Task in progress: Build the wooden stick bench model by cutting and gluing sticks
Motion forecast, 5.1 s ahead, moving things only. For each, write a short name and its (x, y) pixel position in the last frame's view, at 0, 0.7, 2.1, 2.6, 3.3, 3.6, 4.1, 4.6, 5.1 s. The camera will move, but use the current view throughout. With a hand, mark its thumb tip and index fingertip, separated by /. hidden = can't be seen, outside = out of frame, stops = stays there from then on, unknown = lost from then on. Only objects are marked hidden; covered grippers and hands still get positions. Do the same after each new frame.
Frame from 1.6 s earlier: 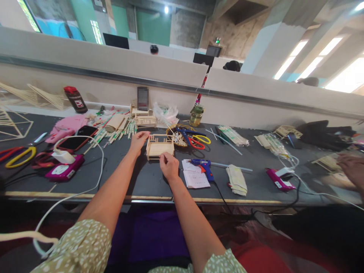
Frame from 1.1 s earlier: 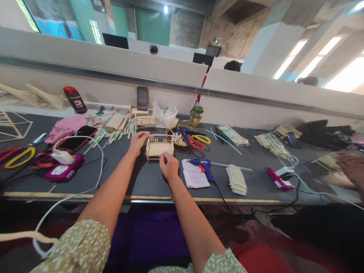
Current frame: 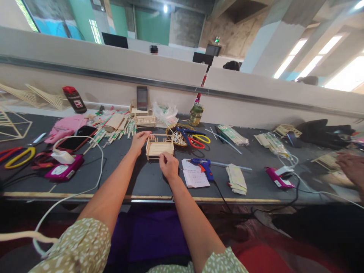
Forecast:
left hand: (151, 132)/(152, 134) (150, 132)/(152, 134) (146, 148)/(141, 141) (167, 160)/(164, 155) (162, 157)/(162, 155) (163, 158)/(163, 157) (143, 145)/(141, 140) unknown
right hand: (162, 156)/(159, 159) (162, 155)/(159, 159) (171, 155)/(168, 150) (176, 155)/(177, 145) (174, 154)/(175, 146) (174, 154)/(175, 146) (169, 152)/(174, 144) (171, 153)/(174, 146) (173, 154)/(173, 146)

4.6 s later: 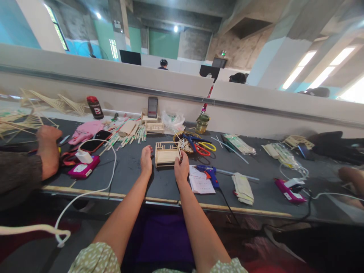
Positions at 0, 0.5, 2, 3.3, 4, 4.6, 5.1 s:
right hand: (178, 158)/(181, 151) (180, 159)/(180, 152) (184, 157)/(188, 151) (201, 143)/(205, 136) (191, 145)/(191, 146) (188, 141)/(186, 143) (178, 153)/(173, 146)

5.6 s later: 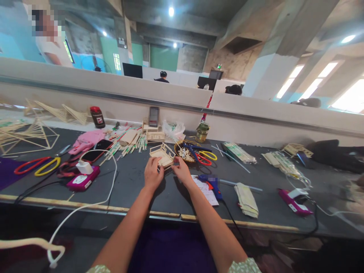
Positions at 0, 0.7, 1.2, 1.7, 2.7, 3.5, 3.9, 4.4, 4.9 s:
wooden stick bench model: (163, 156) (154, 153) (153, 153) (155, 156) (167, 162) (169, 163) stops
left hand: (161, 166)/(162, 158) (155, 163)/(148, 157) (150, 162)/(149, 159) (149, 162)/(148, 160) (156, 165)/(159, 165) (155, 165)/(159, 166) (154, 165)/(158, 168) (159, 166)/(162, 167) (159, 166)/(162, 167)
right hand: (173, 167)/(172, 158) (159, 174)/(155, 165) (166, 175)/(162, 170) (173, 170)/(169, 165) (187, 152)/(187, 152) (191, 155)/(189, 155) (188, 157)/(188, 157) (187, 157)/(188, 159) (186, 155)/(186, 154)

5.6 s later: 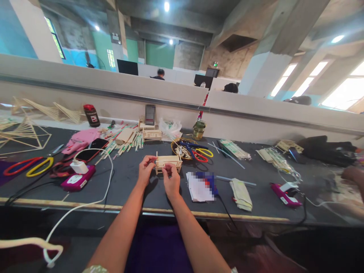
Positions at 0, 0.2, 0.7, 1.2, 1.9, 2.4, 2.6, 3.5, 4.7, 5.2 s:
yellow-handled scissors: (202, 152) (202, 152) (202, 152) (208, 152) (198, 139) (196, 140) stops
blue-handled scissors: (189, 146) (189, 146) (189, 146) (188, 146) (187, 136) stops
short wooden stick: (161, 165) (177, 157) hidden hidden hidden hidden hidden hidden hidden hidden
right hand: (164, 170)/(164, 167) (180, 160)/(178, 157) (191, 156)/(190, 157) (190, 154)/(195, 154) (191, 146)/(193, 146) (191, 147)/(190, 145) (184, 151)/(185, 151) (184, 154)/(179, 152) (193, 151)/(192, 151) unknown

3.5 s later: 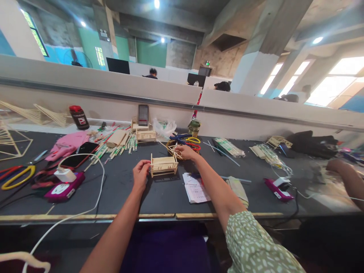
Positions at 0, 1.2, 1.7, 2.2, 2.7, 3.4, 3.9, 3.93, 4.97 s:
right hand: (180, 154)/(175, 152) (189, 151)/(188, 151) unknown

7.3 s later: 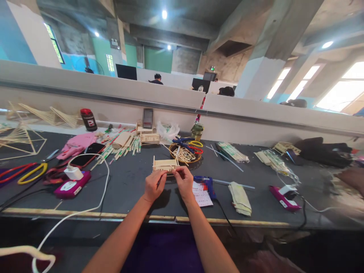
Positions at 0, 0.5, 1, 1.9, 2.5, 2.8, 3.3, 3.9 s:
short wooden stick: (169, 172) (167, 174) (165, 169) (155, 168) (157, 172) (156, 172) (155, 172) (160, 171)
left hand: (165, 177)/(169, 174) (164, 175)/(166, 176) (154, 170)/(155, 169) (150, 169)/(152, 170) (148, 169)/(151, 165) (151, 173)/(154, 165) (153, 169)/(153, 173) (158, 174)/(161, 172)
right hand: (174, 172)/(175, 173) (170, 178)/(167, 177) (176, 173)/(175, 170) (159, 173)/(157, 171) (159, 174)/(158, 175) (159, 175)/(158, 176) (158, 176)/(157, 177) (162, 173)/(162, 173)

